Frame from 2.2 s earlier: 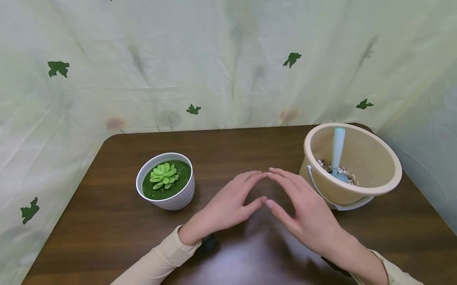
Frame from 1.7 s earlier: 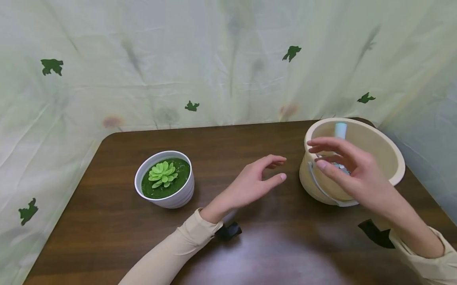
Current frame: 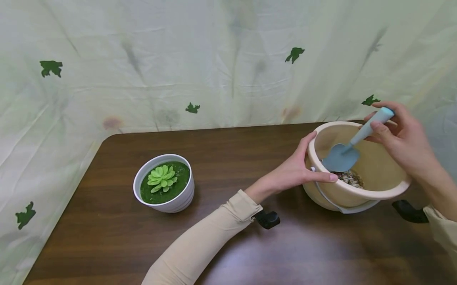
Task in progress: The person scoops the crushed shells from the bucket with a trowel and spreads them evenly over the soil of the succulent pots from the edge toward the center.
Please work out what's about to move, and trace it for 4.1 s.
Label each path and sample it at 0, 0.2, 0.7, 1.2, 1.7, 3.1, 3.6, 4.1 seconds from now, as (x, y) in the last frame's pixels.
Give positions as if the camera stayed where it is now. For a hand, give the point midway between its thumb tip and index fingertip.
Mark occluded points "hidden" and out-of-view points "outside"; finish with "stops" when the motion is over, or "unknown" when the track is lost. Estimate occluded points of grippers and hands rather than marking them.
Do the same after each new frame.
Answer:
light blue trowel: (355, 141) (356, 145) (358, 163) (347, 161) (343, 157) hidden hidden hidden
left hand: (318, 152) (318, 151) (318, 151) (318, 152) (318, 152) (311, 157) (282, 183) (249, 204)
right hand: (363, 116) (360, 125) (350, 141) (341, 142) (341, 137) unknown

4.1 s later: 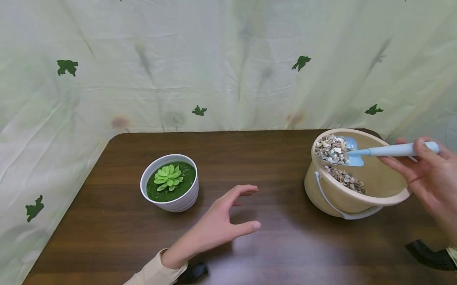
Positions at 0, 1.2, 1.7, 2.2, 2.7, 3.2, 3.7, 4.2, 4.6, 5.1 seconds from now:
light blue trowel: hidden (302, 152) (270, 159) (244, 164) (229, 161) (224, 157) (222, 154) (221, 153) stops
left hand: (253, 206) (137, 219) (139, 187) (149, 175) (154, 178) stops

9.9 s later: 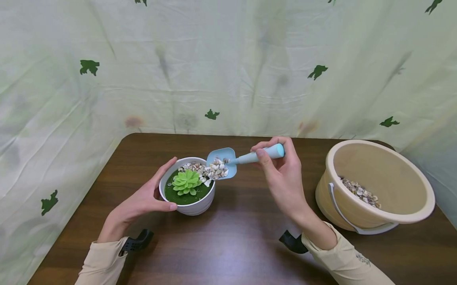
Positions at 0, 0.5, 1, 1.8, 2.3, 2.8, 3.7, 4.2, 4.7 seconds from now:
light blue trowel: (239, 160) (238, 159) (238, 159) (240, 160) (237, 162) (237, 163) (302, 153) (359, 147) (402, 147)
left hand: (171, 181) (172, 181) (171, 181) (172, 182) (174, 181) (176, 182) (164, 194) (172, 230) (235, 241)
right hand: (254, 149) (254, 150) (253, 150) (254, 152) (248, 159) (250, 164) (331, 142) (408, 135) (448, 135)

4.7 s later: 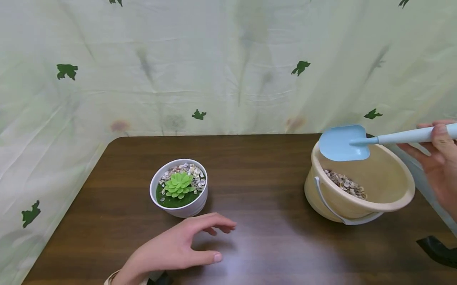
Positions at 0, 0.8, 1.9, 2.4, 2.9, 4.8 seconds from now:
light blue trowel: (381, 139) (359, 158) (348, 168) (347, 173) (356, 172) hidden
left hand: (223, 241) (312, 173) (326, 164) (325, 164) (325, 165) (287, 193)
right hand: (421, 126) (364, 139) (351, 152) (351, 153) (370, 150) unknown

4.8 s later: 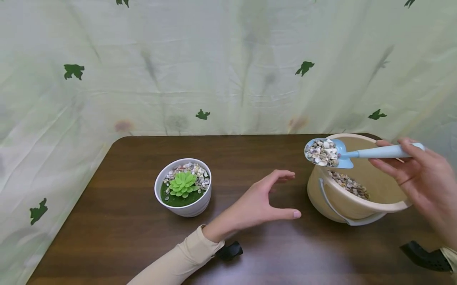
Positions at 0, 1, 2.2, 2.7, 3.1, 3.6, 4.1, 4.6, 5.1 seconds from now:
light blue trowel: hidden (293, 165) (241, 173) (240, 171) (240, 169) (239, 167) (236, 164) stops
left hand: (291, 193) (203, 241) (161, 180) (166, 183) (168, 184) stops

